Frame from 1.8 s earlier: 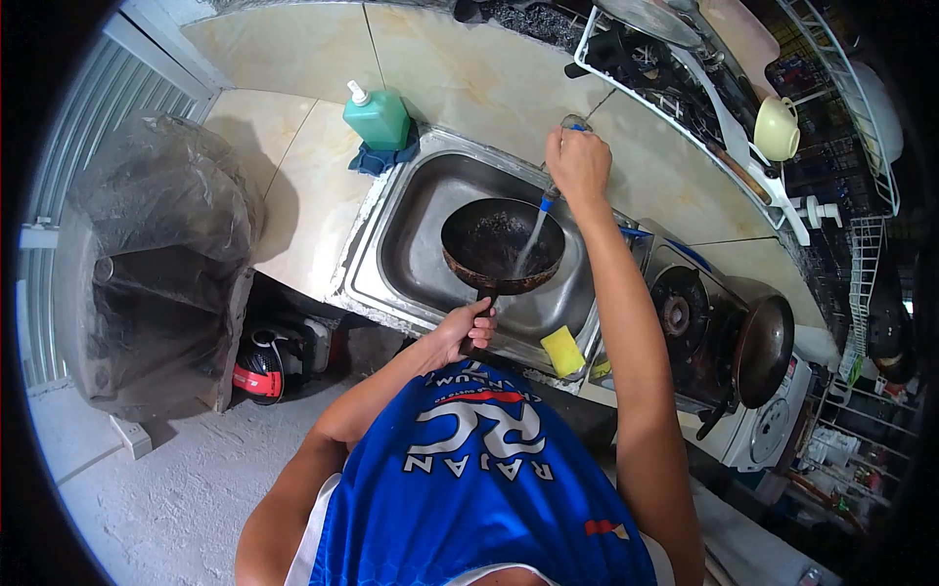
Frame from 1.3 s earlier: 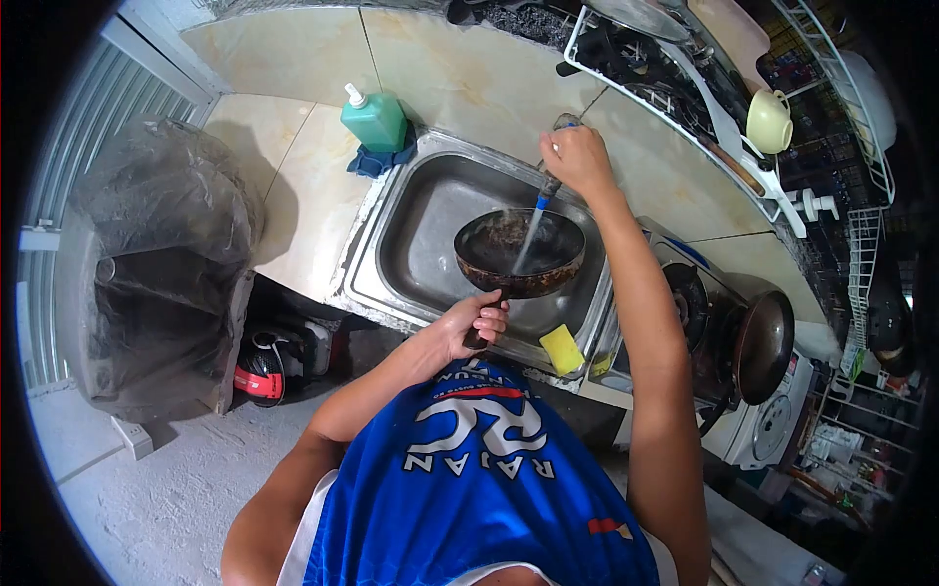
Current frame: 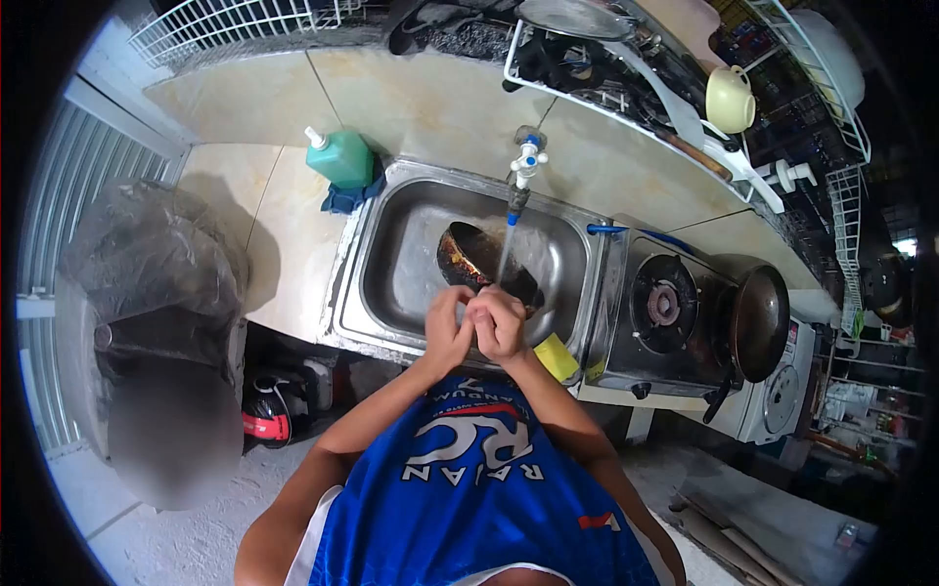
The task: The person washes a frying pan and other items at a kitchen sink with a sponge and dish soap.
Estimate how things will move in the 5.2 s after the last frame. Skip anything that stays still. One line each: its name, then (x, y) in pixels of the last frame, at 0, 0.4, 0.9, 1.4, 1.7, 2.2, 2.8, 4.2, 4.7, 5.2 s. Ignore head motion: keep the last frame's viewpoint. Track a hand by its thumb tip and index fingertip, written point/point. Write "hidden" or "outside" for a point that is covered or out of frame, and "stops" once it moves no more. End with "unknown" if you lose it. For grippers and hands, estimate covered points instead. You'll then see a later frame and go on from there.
black frying pan with scorched outside: (484, 264) (458, 268) (489, 239) (490, 232) (482, 238) (488, 256) (505, 254) (504, 250) (481, 233) (469, 236)
left hand: (476, 310)/(473, 297) (519, 275)/(514, 270) (514, 261)/(502, 278) (518, 255)/(503, 270) (512, 257)/(498, 274) (488, 253)/(474, 274) (401, 220)/(409, 240) (410, 211)/(415, 238) (512, 246)/(499, 267) (520, 251)/(503, 268)
right hand: (479, 315)/(470, 305) (481, 271)/(473, 257) (513, 156)/(519, 162) (516, 159)/(515, 154) (514, 164)/(514, 158) (512, 169)/(517, 166) (515, 173)/(520, 170) (516, 173)/(522, 170) (505, 170)/(503, 164) (511, 177)/(512, 165)

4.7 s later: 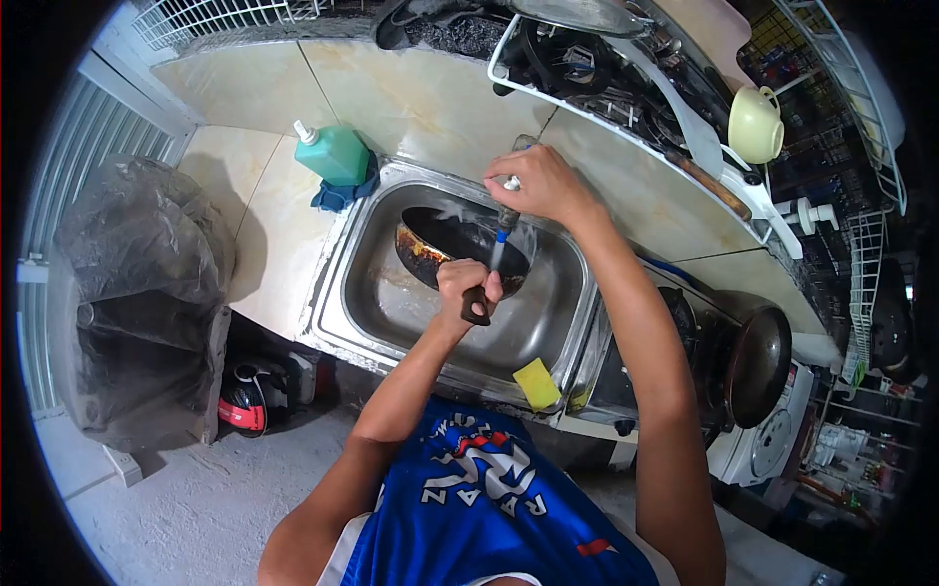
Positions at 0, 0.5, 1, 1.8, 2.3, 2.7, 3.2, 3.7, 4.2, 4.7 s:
black frying pan with scorched outside: (461, 251) (448, 252) (455, 263) (444, 305) (388, 285) (374, 276) (364, 285) (366, 293) (368, 290) (374, 286)
white tap handle: (511, 183) (512, 185) hidden hidden hidden (522, 163) (521, 164) (515, 164) stops
left hand: (494, 268)/(477, 289) (503, 273)/(483, 290) (495, 276)/(478, 292) (475, 276)/(440, 281) (422, 263)/(408, 261) (397, 262)/(389, 254) (392, 257)/(367, 252) (388, 261)/(360, 254) (388, 261)/(363, 255) (393, 257)/(369, 250)
right hand: (493, 183)/(493, 176) (499, 192)/(502, 177) (500, 169)/(495, 146) (511, 146)/(506, 144) (515, 144)/(498, 155) (505, 152)/(497, 158) (501, 159)/(495, 160) (497, 164)/(497, 155) (490, 168)/(493, 165) (490, 173)/(491, 168)

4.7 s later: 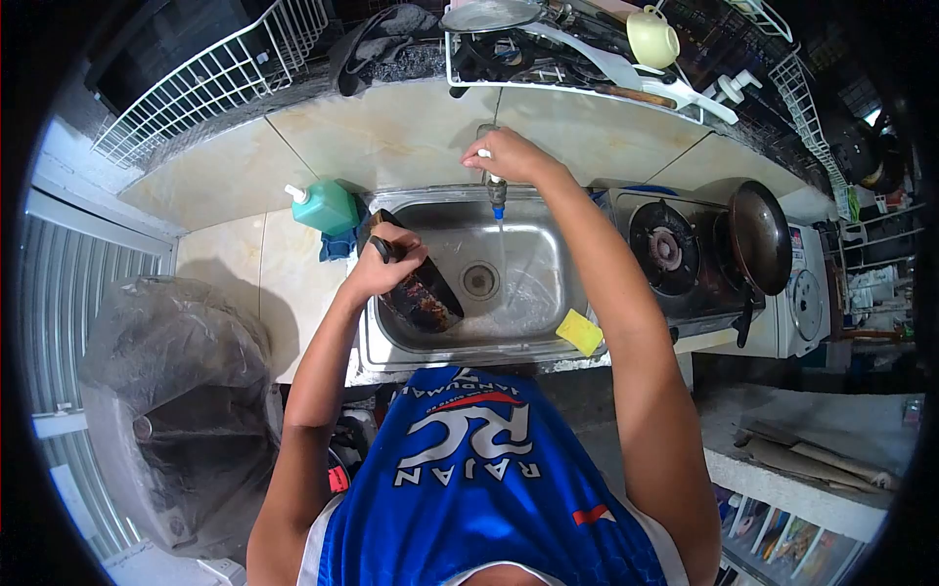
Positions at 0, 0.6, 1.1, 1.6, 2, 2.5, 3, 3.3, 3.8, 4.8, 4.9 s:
black frying pan with scorched outside: (417, 284) (416, 284) (417, 284) (419, 285) (421, 284) (437, 275) (443, 268) (446, 270) (421, 281) stops
left hand: (423, 253)/(401, 257) (420, 251)/(398, 260) (417, 247)/(393, 261) (417, 250)/(392, 261) (419, 247)/(391, 263) (483, 262)/(477, 257) (481, 248)/(468, 243) (438, 239)/(419, 245) (419, 251)/(394, 259) (419, 245)/(394, 251) (419, 245)/(394, 252)
right hand: (469, 164)/(467, 160) (472, 141)/(479, 146) (471, 141)/(479, 146) (472, 142)/(480, 147) (471, 142)/(480, 147) (473, 142)/(477, 144) (476, 147)/(473, 147) (479, 153)/(471, 153) (472, 166)/(468, 165) stops

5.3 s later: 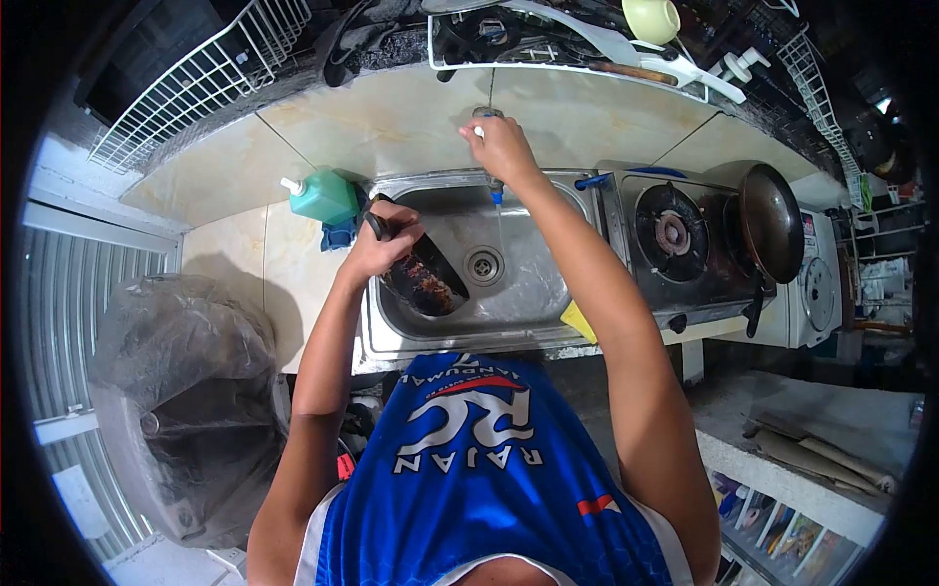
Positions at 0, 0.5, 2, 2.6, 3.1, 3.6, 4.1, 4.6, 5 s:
black frying pan with scorched outside: (418, 267) (457, 257) (498, 248) (499, 238) (502, 244) (470, 259) (440, 263) (432, 257) (438, 254)
left hand: (419, 233)/(394, 240) (447, 265)/(436, 279) (386, 200)/(395, 216) (366, 240)/(389, 247) (370, 234)/(392, 243) (402, 189)/(411, 211) (497, 200)/(469, 221) (492, 205)/(461, 221) (416, 189)/(418, 214)
right hand: (461, 131)/(468, 131) (464, 146)/(469, 146) (462, 152)/(466, 151) (465, 156)/(469, 153) (469, 162)/(476, 154) (481, 119)/(468, 103) (479, 125)/(470, 115) stops

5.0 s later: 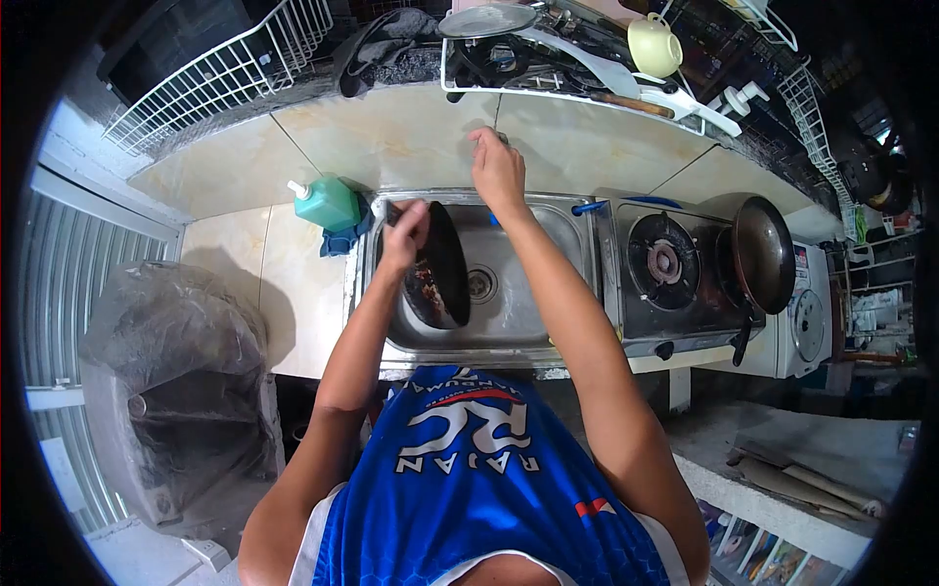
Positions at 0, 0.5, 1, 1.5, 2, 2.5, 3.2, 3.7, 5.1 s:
black frying pan with scorched outside: (434, 268) (458, 280) (450, 289) (442, 285) (442, 285) (442, 285) (442, 285) (442, 285) (457, 281)
yellow sponge: (552, 334) (552, 334) (562, 336) (383, 252) (301, 206) (308, 207) (304, 206) (305, 208) (451, 320)
left hand: (419, 204)/(418, 228) (347, 298)/(359, 299) (358, 348)/(358, 352) (292, 176)/(298, 179) (312, 162)/(313, 169) (320, 158)/(313, 169) (327, 161)/(314, 168) (325, 164)/(311, 171) (401, 322)/(387, 313)
right hand: (485, 144)/(476, 136) (480, 141)/(481, 130) (560, 354)/(564, 324) (384, 261)/(401, 235) (309, 217)/(326, 188) (315, 217)/(331, 187) (312, 216)/(328, 189) (314, 220)/(328, 191) (461, 327)/(458, 316)

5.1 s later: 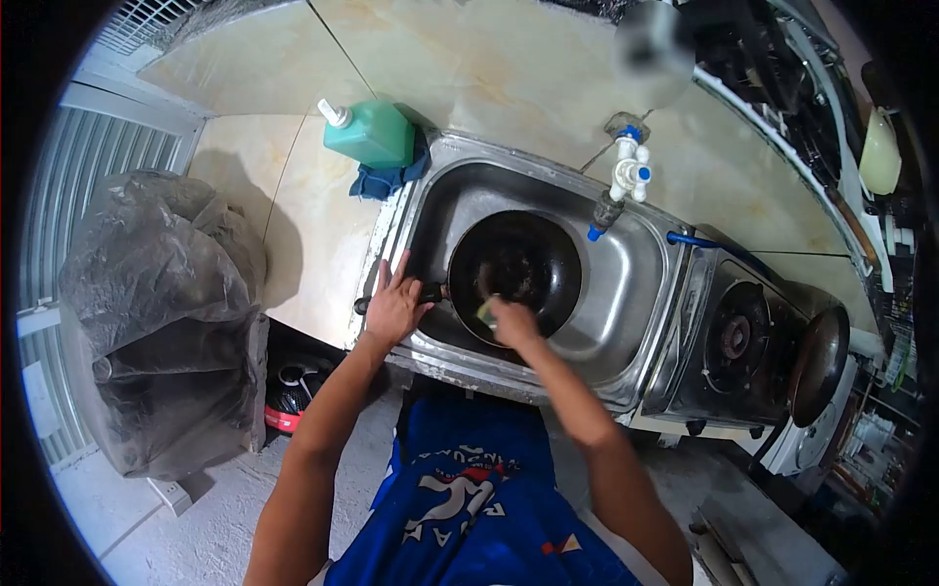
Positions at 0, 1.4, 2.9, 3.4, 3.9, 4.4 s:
black frying pan with scorched outside: (514, 278) (515, 253) stops
yellow sponge: (489, 311) (461, 278) (471, 219) (559, 231) (489, 209) (462, 275)
left hand: (430, 305)/(416, 288) (435, 288)/(418, 278) (436, 281)/(420, 268) stops
right hand: (497, 322)/(497, 307) (474, 280)/(460, 263) (463, 226)/(478, 207) (559, 255)/(561, 249) (509, 202)/(497, 202) (459, 260)/(464, 254)

